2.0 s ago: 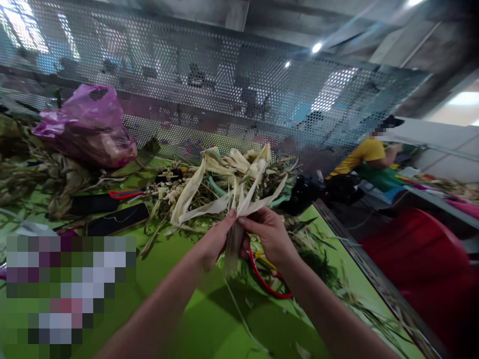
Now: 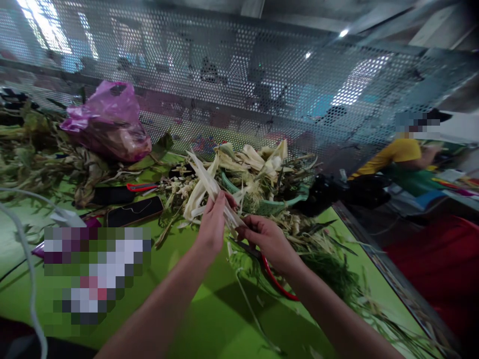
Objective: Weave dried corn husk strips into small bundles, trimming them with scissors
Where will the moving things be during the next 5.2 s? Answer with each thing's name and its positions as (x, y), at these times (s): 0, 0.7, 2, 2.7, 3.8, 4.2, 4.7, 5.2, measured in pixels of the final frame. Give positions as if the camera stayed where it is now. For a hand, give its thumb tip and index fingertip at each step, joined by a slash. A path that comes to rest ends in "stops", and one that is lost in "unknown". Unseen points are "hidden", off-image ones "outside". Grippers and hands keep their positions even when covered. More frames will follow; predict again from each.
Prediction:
pale corn husk bundle: (215, 193) (221, 193) (214, 190) (212, 188) (222, 193) (225, 194) (220, 192) (209, 186)
left hand: (225, 192)/(230, 200) (236, 196)/(238, 196) (234, 195)/(235, 193) (239, 199)/(245, 198) (243, 206)/(248, 206) (241, 200)/(247, 202) (234, 195)/(238, 201) (224, 190)/(227, 200)
right hand: (236, 228)/(240, 233) (237, 226)/(238, 227) (239, 226)/(243, 231) (245, 221)/(248, 215) (251, 222)/(245, 215) (253, 219)/(249, 219) (245, 227)/(241, 226) (254, 225)/(253, 230)

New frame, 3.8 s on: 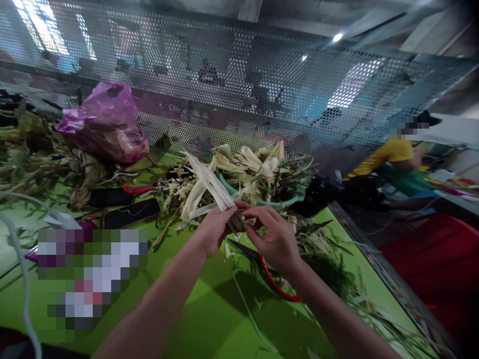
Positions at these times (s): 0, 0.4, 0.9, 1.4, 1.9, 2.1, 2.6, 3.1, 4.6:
pale corn husk bundle: (219, 194) (223, 195) (217, 193) (206, 187) (252, 198) (253, 207) (256, 200) (256, 204) (258, 194)
left hand: (240, 207)/(245, 207) (238, 201)/(244, 204) (232, 197)/(235, 202) (221, 191)/(224, 201) (257, 214)/(256, 222) (249, 208)/(255, 227) (251, 210)/(261, 239) (245, 207)/(261, 243) (266, 224)/(265, 225)
right hand: (248, 223)/(242, 216) (250, 220)/(246, 220) (243, 228)/(238, 227) (251, 226)/(250, 231) (258, 210)/(253, 209) (259, 212)/(258, 212) (258, 214)/(259, 217) stops

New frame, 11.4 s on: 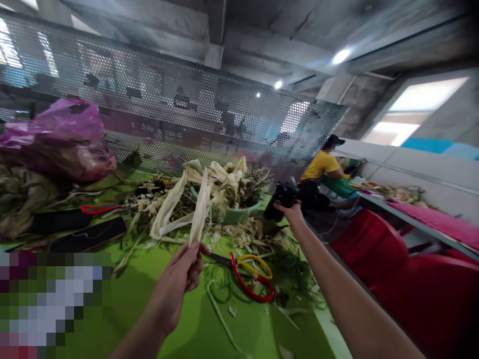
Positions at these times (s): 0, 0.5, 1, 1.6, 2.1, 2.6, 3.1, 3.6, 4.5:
pale corn husk bundle: (200, 214) (236, 250) (178, 256) (238, 312) (258, 348) (252, 349) (250, 353) (226, 326) (175, 283)
black bottle: (293, 205) (284, 208) stops
thin pale husk strip: (222, 319) (222, 319) (222, 319) (222, 319) (222, 319) (222, 319) (222, 319) (222, 319) (218, 341)
left hand: (200, 244)/(207, 252) (221, 280)/(224, 297) (178, 286)/(182, 306) (216, 349)/(218, 353) outside/(232, 355) outside outside (210, 354)/outside (170, 311)/(173, 320)

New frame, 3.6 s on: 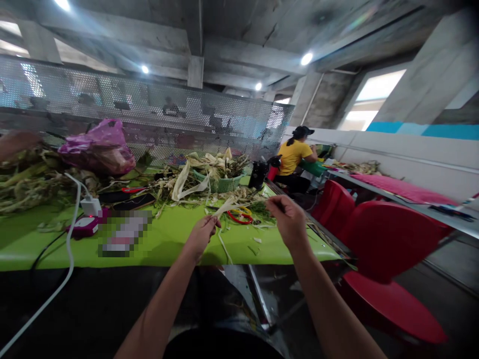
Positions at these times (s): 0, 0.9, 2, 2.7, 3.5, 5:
pale corn husk bundle: (223, 208) (199, 195) (219, 192) (193, 193) (181, 185) (217, 205)
thin pale husk strip: (225, 247) (223, 244) hidden hidden (187, 218) (187, 218)
left hand: (218, 216)/(219, 225) (198, 204)/(200, 212) (220, 200)/(220, 207) (192, 199)/(195, 205) (184, 201)/(186, 206) (220, 210)/(223, 215)
right hand: (267, 202)/(267, 204) (228, 230)/(225, 230) (234, 201)/(232, 199) (259, 221)/(256, 220) (257, 227)/(253, 228) (236, 215)/(234, 211)

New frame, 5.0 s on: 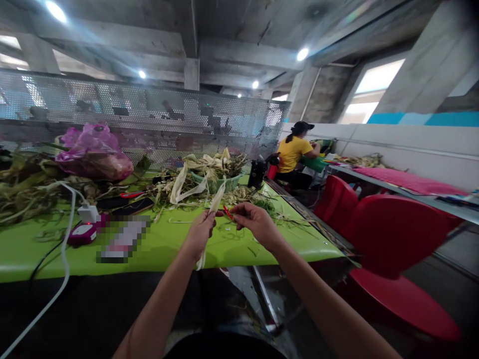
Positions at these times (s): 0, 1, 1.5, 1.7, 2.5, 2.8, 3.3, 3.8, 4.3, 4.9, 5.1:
pale corn husk bundle: (213, 206) (222, 212) (226, 214) (229, 216) (229, 233) (228, 218) (227, 244) (220, 231) (220, 225) (220, 220) (222, 221)
right hand: (233, 216)/(231, 212) (238, 220)/(237, 222) (230, 220)/(231, 222) (231, 215)/(230, 216) (242, 221)/(241, 222) (236, 223)/(236, 225) (237, 224)/(233, 226) (229, 237)/(225, 240) (226, 236)/(223, 238) (222, 227)/(220, 227) (224, 225)/(221, 225)

